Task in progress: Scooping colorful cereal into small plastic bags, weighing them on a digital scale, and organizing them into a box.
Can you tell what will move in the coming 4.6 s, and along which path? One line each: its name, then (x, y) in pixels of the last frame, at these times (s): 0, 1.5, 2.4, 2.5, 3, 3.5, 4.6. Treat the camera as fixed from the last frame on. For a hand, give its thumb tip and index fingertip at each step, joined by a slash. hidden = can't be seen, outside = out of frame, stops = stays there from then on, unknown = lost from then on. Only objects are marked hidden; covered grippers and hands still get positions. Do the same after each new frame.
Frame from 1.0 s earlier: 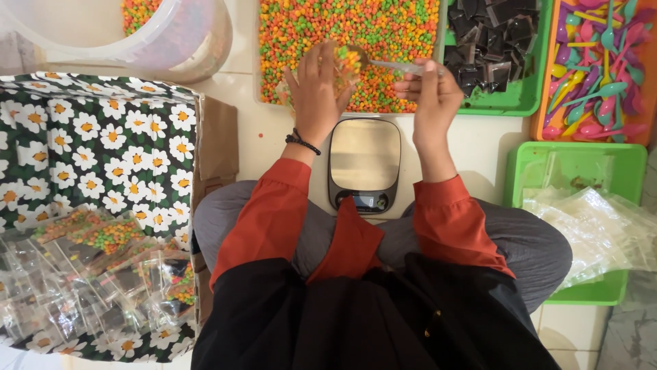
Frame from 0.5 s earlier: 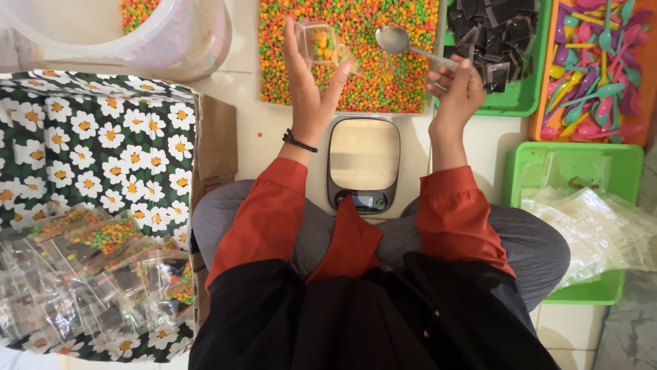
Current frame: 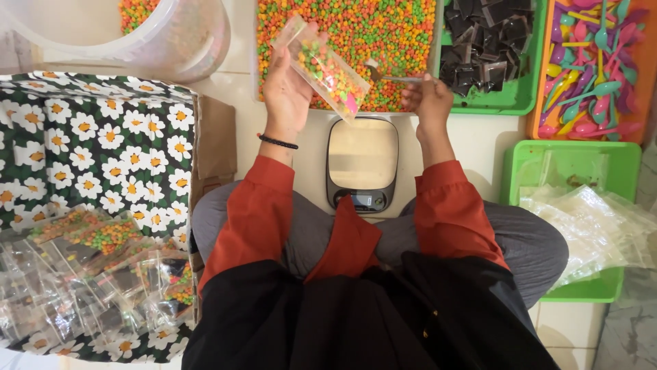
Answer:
small clear plastic bag of cereal: (322, 68) (332, 94) (371, 169) (368, 169) (361, 160) (364, 160) (373, 143)
left hand: (286, 52)/(296, 17) (347, 97)/(309, 50) (352, 190)/(330, 151) (351, 191)/(326, 151) (349, 178)/(317, 144) (350, 176)/(316, 145) (396, 172)/(365, 121)
right hand: (428, 75)/(418, 76) (428, 92)/(439, 85) (404, 145)/(405, 146) (399, 146)/(399, 146) (405, 142)/(403, 137) (424, 143)/(418, 139) (409, 183)/(415, 174)

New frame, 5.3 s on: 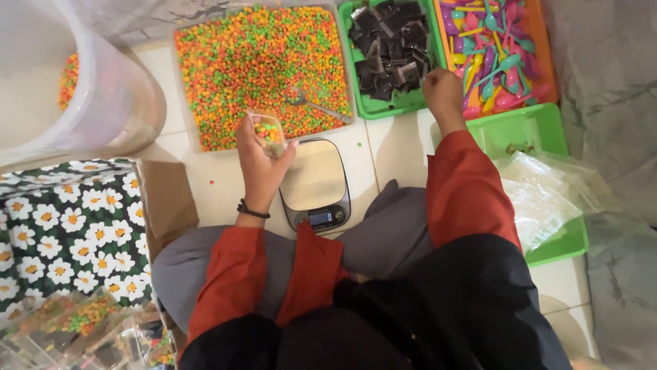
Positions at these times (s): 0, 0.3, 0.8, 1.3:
small clear plastic bag of cereal: (268, 135) (267, 135) (275, 134) (305, 141)
small dark chocolate sachet: hidden hidden (412, 57) (322, 139)
left hand: (294, 142)/(253, 113) (294, 141)/(250, 110) (299, 146)/(259, 113) (326, 168)/(294, 122)
right hand: (430, 82)/(428, 81) (416, 78)/(426, 56) (416, 65)/(414, 60) (336, 142)/(336, 138)

